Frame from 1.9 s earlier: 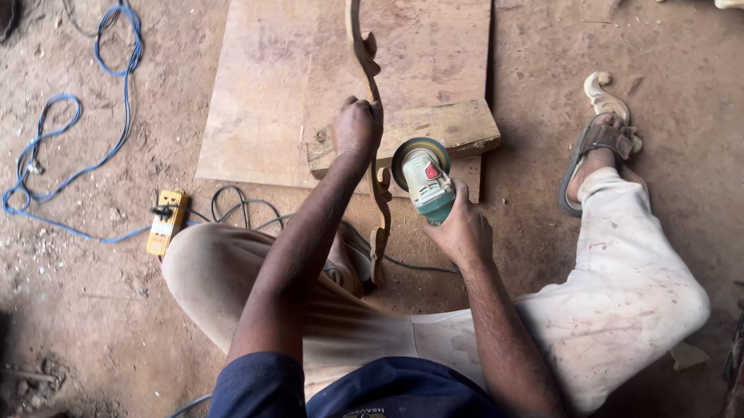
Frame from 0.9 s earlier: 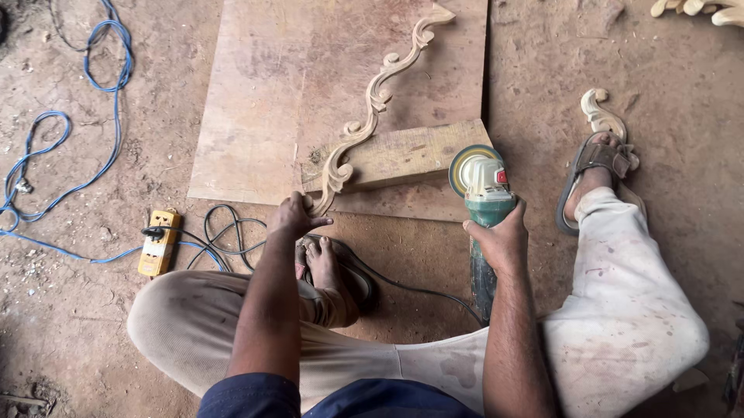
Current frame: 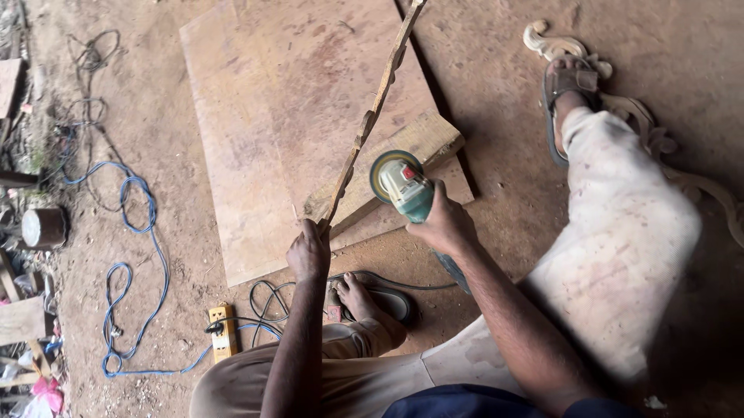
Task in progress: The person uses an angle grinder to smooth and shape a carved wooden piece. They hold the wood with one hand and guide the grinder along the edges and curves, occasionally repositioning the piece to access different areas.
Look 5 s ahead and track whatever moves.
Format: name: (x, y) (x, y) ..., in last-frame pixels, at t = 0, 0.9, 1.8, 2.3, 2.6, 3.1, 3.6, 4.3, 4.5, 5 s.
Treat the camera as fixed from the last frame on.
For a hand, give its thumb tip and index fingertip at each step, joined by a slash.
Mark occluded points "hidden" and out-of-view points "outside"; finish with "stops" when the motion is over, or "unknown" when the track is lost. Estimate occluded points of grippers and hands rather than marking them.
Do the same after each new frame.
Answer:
green angle grinder: (416, 203) (411, 205) (413, 207) (426, 203) (420, 206) (425, 202) (417, 208) (442, 198) (445, 196) (435, 194)
long carved wooden scroll strip: (370, 118) (395, 131) (410, 125) (413, 126) (411, 120) (414, 120) (415, 120) (232, 84) (224, 91) (282, 75)
left hand: (326, 225)/(311, 229) (334, 227)/(321, 232) (334, 229)/(320, 233) (326, 231)/(312, 232) (325, 229)/(311, 233) (330, 234)/(314, 238) (326, 232)/(311, 235) (294, 221)/(274, 218) (262, 223)/(233, 216) (293, 224)/(277, 205)
right hand: (410, 226)/(430, 181) (409, 232)/(427, 185) (410, 235)/(431, 192) (415, 229)/(436, 190) (412, 237)/(431, 194) (416, 227)/(425, 192) (412, 238)/(417, 200) (428, 217)/(430, 199) (431, 213)/(442, 185) (419, 212)/(436, 177)

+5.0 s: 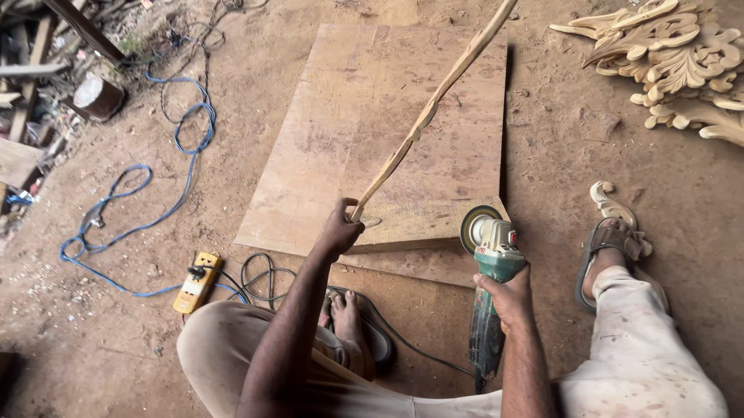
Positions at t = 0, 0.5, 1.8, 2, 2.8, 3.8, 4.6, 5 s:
green angle grinder: (498, 269) (498, 262) (524, 269) (519, 271) (490, 283) (494, 284) (494, 286) (502, 285)
long carved wooden scroll strip: (430, 110) (404, 124) (392, 145) (389, 122) (449, 100) (492, 107) (522, 130) (475, 95)
left hand: (362, 225)/(356, 202) (386, 230)/(394, 225) (402, 246)/(412, 258) (399, 236)/(404, 244) (410, 224)/(404, 220) (409, 214)/(398, 209) (406, 214)/(393, 207) (404, 210)/(401, 215)
right hand: (477, 276)/(504, 256) (476, 269)/(509, 248) (499, 275)/(528, 254) (505, 280)/(512, 254) (488, 289)/(470, 268) (495, 290)/(475, 274) (497, 295)/(475, 279) (498, 293)/(482, 273)

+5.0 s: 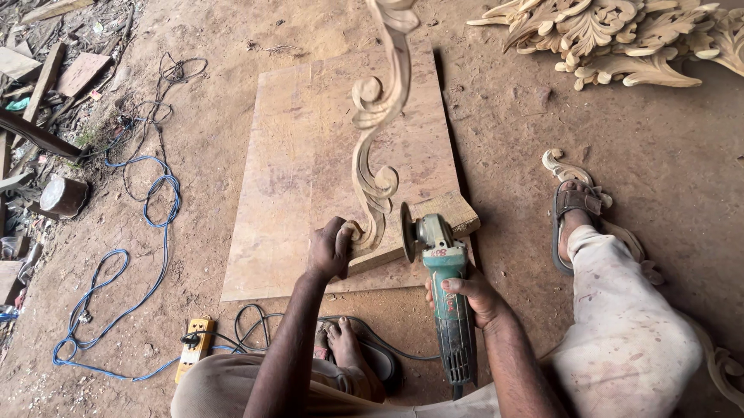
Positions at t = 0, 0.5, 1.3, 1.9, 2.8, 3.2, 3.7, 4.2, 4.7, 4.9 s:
green angle grinder: (448, 276) (448, 276) (465, 255) (450, 256) (451, 258) (450, 256) (465, 261) (493, 261) (522, 270) (526, 271)
long carved wooden scroll strip: (387, 107) (376, 108) (374, 133) (379, 191) (375, 196) (377, 195) (379, 191) (330, 204) stops
left hand: (347, 226)/(347, 231) (350, 230)/(353, 239) (359, 223)/(369, 234) (380, 243)/(388, 240) (379, 247)/(386, 248) (381, 249)/(388, 249) (383, 258)/(387, 255) (381, 273)/(370, 276) (355, 266)/(369, 227) (362, 256)/(355, 227)
right hand: (444, 285)/(430, 269) (443, 287)/(430, 266) (444, 272)/(477, 236) (434, 271)/(469, 238) (432, 275)/(469, 241) (430, 275)/(469, 240) (446, 270)/(472, 240) (475, 265)/(509, 242) (505, 269)/(539, 254) (508, 270)/(541, 254)

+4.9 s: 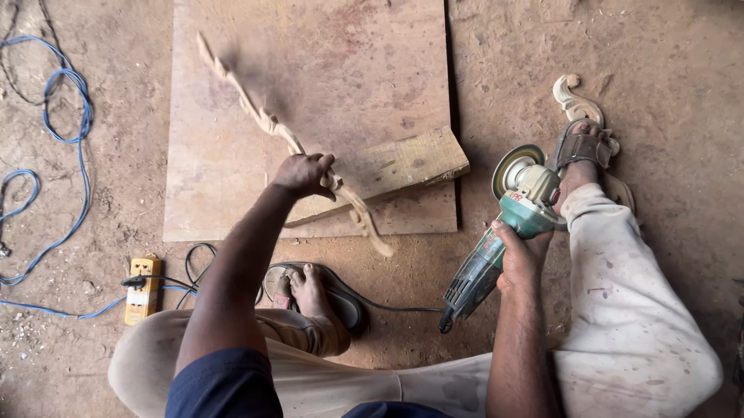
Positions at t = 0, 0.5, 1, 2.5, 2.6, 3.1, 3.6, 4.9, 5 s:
green angle grinder: (515, 224) (470, 217) (392, 217) (400, 220) (392, 223) (366, 238) (392, 236) (384, 246) (383, 240)
long carved wooden scroll strip: (288, 139) (189, 240) (176, 262) (190, 281) (192, 286) (194, 294) (240, 275) (270, 272) (270, 273)
left hand: (335, 201)/(326, 168) (318, 190)/(324, 179) (312, 206)/(317, 193) (286, 219)/(288, 214) (289, 223)/(286, 219) (288, 230)/(292, 221) (294, 231)/(295, 227) (314, 239)/(314, 217) (315, 241)/(315, 219)
right hand: (496, 225)/(533, 205) (446, 225)/(486, 195) (376, 230)/(405, 200) (384, 233)/(409, 207) (376, 238)/(402, 211) (357, 256)/(379, 216) (378, 249)/(392, 226) (371, 260)/(390, 229) (370, 253)/(383, 228)

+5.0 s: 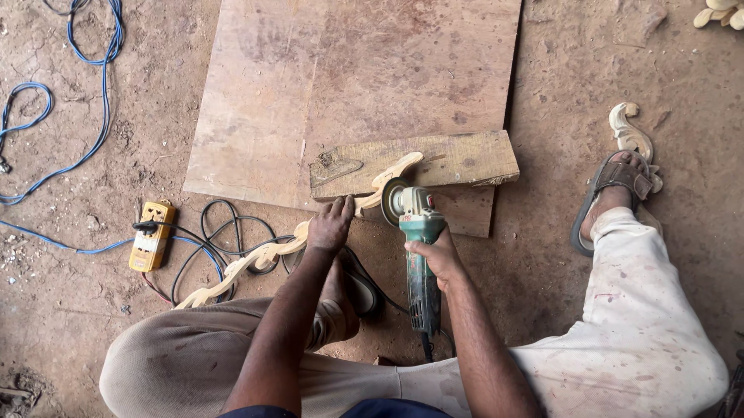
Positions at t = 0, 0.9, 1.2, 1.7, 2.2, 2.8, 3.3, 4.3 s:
green angle grinder: (422, 236) (422, 229) (423, 227) (454, 222) (460, 218) (457, 215) (425, 207) (435, 202)
long carved wooden scroll strip: (293, 244) (293, 243) (294, 245) (292, 245) (223, 226) (209, 228) (202, 216) (201, 216)
left hand: (345, 218)/(348, 196) (344, 218)/(346, 194) (345, 219)/(347, 196) (359, 219)/(351, 197) (337, 206)/(322, 215) (331, 201)/(317, 203) (324, 200)/(318, 198) (323, 200)/(313, 198)
right hand: (407, 247)/(421, 221) (410, 237)/(416, 220) (409, 237)/(419, 218) (433, 232)/(468, 210) (440, 228)/(475, 206) (436, 224)/(475, 201) (408, 219)/(441, 194) (417, 217)/(457, 192)

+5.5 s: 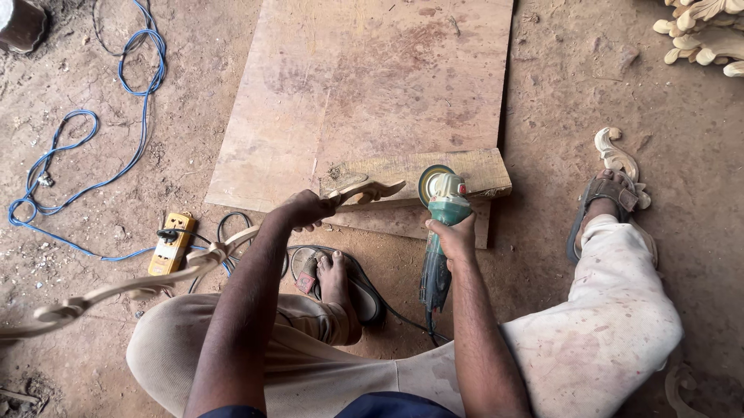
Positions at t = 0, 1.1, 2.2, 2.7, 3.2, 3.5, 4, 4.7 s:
green angle grinder: (448, 216) (535, 235) (524, 263) (505, 248) (477, 262) (487, 257) (522, 256) (523, 254)
long carved wooden scroll strip: (232, 244) (315, 212) (352, 168) (273, 216) (277, 186) (274, 187) (273, 185) (272, 193)
left hand: (338, 206)/(322, 220) (387, 170)/(375, 170) (352, 181)/(355, 160) (363, 186)/(359, 182) (348, 175)/(351, 160) (348, 178)/(350, 167) (347, 179)/(348, 170) (354, 180)/(349, 181)
right hand: (429, 225)/(462, 207) (510, 236)/(552, 218) (499, 284)/(520, 236) (478, 274)/(528, 232) (459, 284)/(504, 240) (464, 283)/(515, 235) (490, 273)/(514, 231) (491, 269)/(511, 229)

